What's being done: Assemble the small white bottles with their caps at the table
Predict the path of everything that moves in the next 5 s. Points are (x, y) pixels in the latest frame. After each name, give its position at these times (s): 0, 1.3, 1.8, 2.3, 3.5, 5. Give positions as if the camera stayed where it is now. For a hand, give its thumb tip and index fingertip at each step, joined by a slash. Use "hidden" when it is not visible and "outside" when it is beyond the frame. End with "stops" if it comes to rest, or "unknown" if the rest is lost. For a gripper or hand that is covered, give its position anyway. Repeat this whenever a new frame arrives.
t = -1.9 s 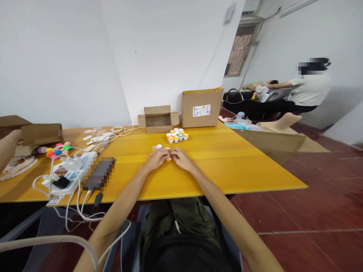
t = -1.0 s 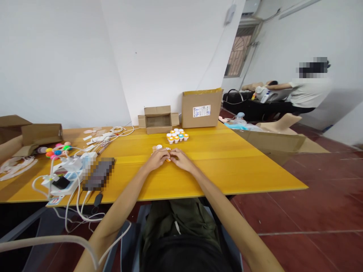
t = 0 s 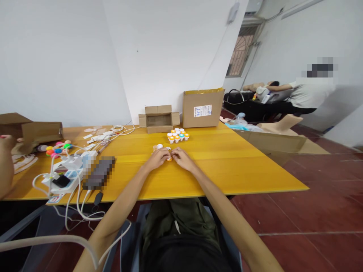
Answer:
small white bottle: (160, 147) (160, 147) (160, 147) (160, 147) (160, 150) (169, 149)
left hand: (169, 156)/(170, 161) (169, 156)/(170, 160) (166, 157)/(170, 159) (167, 158)/(169, 160) (161, 151)/(159, 152) (170, 150)/(168, 151)

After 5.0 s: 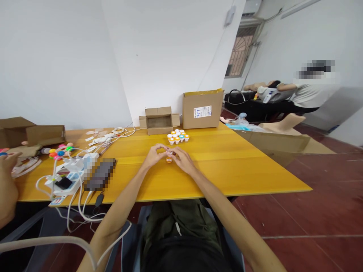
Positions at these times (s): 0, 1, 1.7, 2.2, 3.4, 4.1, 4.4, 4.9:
small white bottle: (169, 150) (173, 148) stops
small white plastic insert: (169, 150) (169, 150) (166, 149) (166, 153) (160, 151) (159, 152) (159, 152) hidden
left hand: (170, 152)/(168, 152) (162, 154)/(161, 147) (164, 155)/(166, 146) (164, 155)/(166, 146) (161, 151)/(163, 150) (153, 157)/(157, 147) (155, 155)/(160, 146) (170, 161)/(170, 151)
right hand: (168, 155)/(164, 154) (171, 154)/(169, 152) (174, 154)/(171, 153) (174, 148)/(176, 152) (177, 145)/(179, 147) (177, 146)/(179, 147) stops

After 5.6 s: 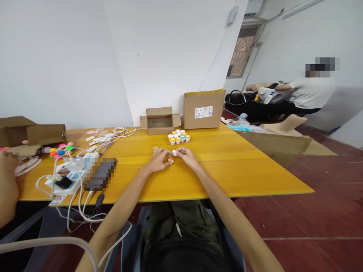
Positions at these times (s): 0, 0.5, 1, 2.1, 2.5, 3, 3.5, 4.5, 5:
right hand: (173, 153)/(175, 154) (172, 154)/(174, 155) (171, 156)/(173, 157) (171, 158)/(171, 159) (169, 159)/(169, 160) (169, 161)/(169, 157) stops

